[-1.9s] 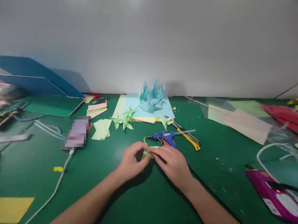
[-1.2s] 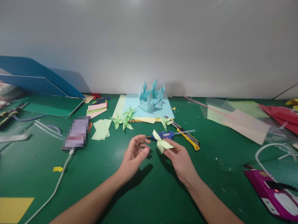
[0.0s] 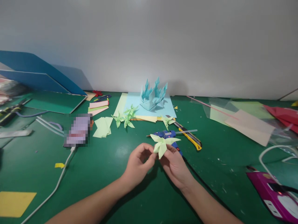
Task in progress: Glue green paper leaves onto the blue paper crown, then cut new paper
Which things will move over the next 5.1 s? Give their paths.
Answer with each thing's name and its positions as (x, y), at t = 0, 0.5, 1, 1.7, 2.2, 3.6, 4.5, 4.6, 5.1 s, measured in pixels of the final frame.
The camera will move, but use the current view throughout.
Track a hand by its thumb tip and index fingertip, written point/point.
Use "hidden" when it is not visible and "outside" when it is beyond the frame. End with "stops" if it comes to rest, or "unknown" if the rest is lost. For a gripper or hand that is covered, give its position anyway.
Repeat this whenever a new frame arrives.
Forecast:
green folded paper leaf: (163, 143) (162, 146) (156, 150) (151, 153) (150, 147) (145, 151) (144, 155) stops
left hand: (160, 154)/(154, 154) (163, 162)/(152, 147) (160, 161)/(152, 151) (156, 157)/(156, 150) (153, 148)/(149, 145) (145, 154)/(149, 149) (145, 157)/(150, 153) stops
right hand: (158, 148)/(158, 147) (157, 150)/(157, 148) (155, 153)/(156, 155) (158, 152)/(155, 152) (160, 149)/(166, 141) (154, 153)/(149, 149) (153, 155)/(148, 155) (153, 154)/(149, 156) (154, 152)/(150, 154)

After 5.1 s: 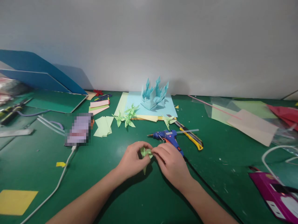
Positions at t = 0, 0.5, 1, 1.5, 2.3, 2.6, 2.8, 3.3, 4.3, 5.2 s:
green folded paper leaf: (146, 154) (150, 151) (149, 151) (150, 152) (149, 152) (150, 154) (150, 154) (149, 153) hidden (172, 122)
green folded paper leaf: (132, 111) (132, 111) (132, 111) (132, 111) (132, 111) (132, 111) (132, 111) (132, 111) (132, 111) (129, 130)
green folded paper leaf: (129, 115) (129, 115) (129, 115) (129, 115) (129, 115) (129, 115) (129, 115) (129, 115) (129, 115) (124, 132)
green folded paper leaf: (119, 118) (119, 118) (119, 118) (119, 118) (119, 118) (119, 118) (119, 118) (119, 118) (119, 118) (112, 123)
green folded paper leaf: (129, 121) (129, 121) (129, 121) (129, 121) (129, 121) (129, 121) (129, 121) (129, 121) (129, 121) (124, 137)
left hand: (146, 156)/(152, 152) (155, 155)/(153, 146) (159, 154)/(153, 147) (160, 157)/(153, 148) (157, 153)/(152, 146) (159, 156)/(154, 149) (159, 157)/(154, 150) (156, 155)/(152, 147) (133, 133)/(132, 132) (126, 136)/(125, 122)
right hand: (155, 152)/(151, 154) (159, 148)/(155, 152) (157, 150)/(155, 151) (159, 150)/(155, 153) (161, 149)/(157, 152) (158, 150)/(156, 155) (158, 151)/(156, 156) (160, 150)/(158, 153) (156, 113)/(147, 110) (138, 126)/(133, 128)

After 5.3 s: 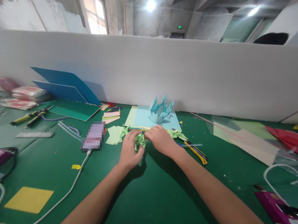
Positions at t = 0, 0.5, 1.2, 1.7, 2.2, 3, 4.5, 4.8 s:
green folded paper leaf: (142, 140) (158, 163) (159, 156) (160, 159) (157, 159) (157, 156) (149, 149) (149, 147)
green folded paper leaf: (137, 141) (140, 137) (146, 139) stops
green folded paper leaf: (125, 131) (129, 132) (132, 143) stops
green folded paper leaf: (136, 146) (136, 142) (132, 150) stops
left hand: (138, 145)/(142, 133) (140, 139)/(139, 135) (154, 156)/(164, 152) (156, 161)/(158, 159) (156, 162)/(159, 159) (156, 159)/(159, 160) (154, 151)/(147, 147) (153, 149)/(147, 143)
right hand: (152, 137)/(147, 140) (168, 161)/(163, 166) (166, 153)/(164, 153) (163, 157)/(162, 154) (164, 159)/(161, 160) (164, 158)/(160, 161) (178, 154)/(178, 156) (178, 153)/(175, 162)

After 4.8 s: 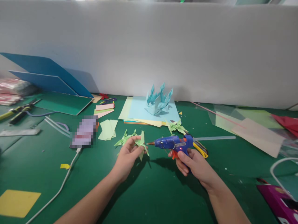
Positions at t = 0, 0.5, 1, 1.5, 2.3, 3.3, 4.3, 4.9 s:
green folded paper leaf: (142, 144) (143, 145) (144, 145) (144, 146) (143, 144) (147, 147) (150, 156) (150, 157)
blue hot glue gun: (176, 144) (173, 145) (174, 144) (176, 143) (176, 137) (169, 143) stops
left hand: (147, 146)/(141, 139) (149, 149)/(144, 140) (149, 150)/(144, 142) (149, 151)/(145, 143) (147, 148)/(143, 141) (150, 152)/(147, 145) (148, 158)/(153, 157) (150, 162)/(151, 154)
right hand: (176, 150)/(172, 159) (172, 152)/(172, 161) (173, 152)/(176, 163) (175, 150)/(177, 162) (172, 146)/(177, 142) (166, 148)/(175, 152) (158, 158)/(155, 156) (159, 159)/(155, 158)

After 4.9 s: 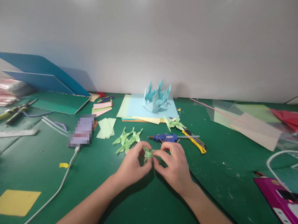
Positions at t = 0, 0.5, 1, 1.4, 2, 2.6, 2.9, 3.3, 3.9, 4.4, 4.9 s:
green folded paper leaf: (148, 154) (149, 155) (149, 154) (148, 156) (147, 156) (149, 155) (149, 156) (149, 156) (148, 159) stops
left hand: (148, 159)/(149, 152) (151, 158)/(155, 152) (153, 158)/(154, 148) (149, 160)/(152, 155) (153, 160)/(151, 156) (153, 157)/(154, 150) (153, 156)/(156, 151) (152, 158)/(154, 152) (150, 158)/(152, 157) (148, 159)/(150, 158) (148, 161)/(151, 159)
right hand: (157, 156)/(153, 155) (157, 153)/(155, 156) (158, 151)/(155, 154) (156, 153)/(154, 157) (157, 154)/(154, 158) (159, 155)/(160, 150) (159, 155)/(159, 152) (159, 154)/(154, 150) (157, 154)/(153, 155) (156, 155)/(150, 154) (156, 155)/(152, 157)

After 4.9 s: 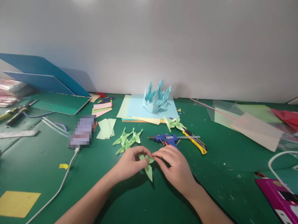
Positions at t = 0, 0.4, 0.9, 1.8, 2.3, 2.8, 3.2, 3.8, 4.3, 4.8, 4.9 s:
green folded paper leaf: (148, 161) (147, 159) (147, 156) (149, 155) (148, 154) (148, 154) (148, 155) (169, 128) stops
green folded paper leaf: (136, 136) (136, 136) (136, 136) (136, 136) (136, 136) (136, 136) (136, 136) (137, 137) (147, 147) (156, 155) (155, 156)
left hand: (148, 161)/(151, 159) (148, 159)/(149, 151) (151, 159)/(149, 144) (153, 162)/(150, 143) (155, 158)/(148, 141) (154, 157)/(148, 142) (142, 145)/(143, 140) (132, 148)/(139, 142) (142, 150)/(145, 146) (149, 162)/(154, 164) (150, 159)/(153, 161)
right hand: (156, 156)/(152, 158) (157, 156)/(155, 160) (158, 156)/(156, 159) (156, 157)/(155, 162) (157, 154)/(156, 159) (157, 155)/(155, 158) (159, 154)/(157, 160) (176, 140)/(171, 134) (160, 152)/(157, 142) (161, 150)/(159, 154) (160, 152)/(159, 156)

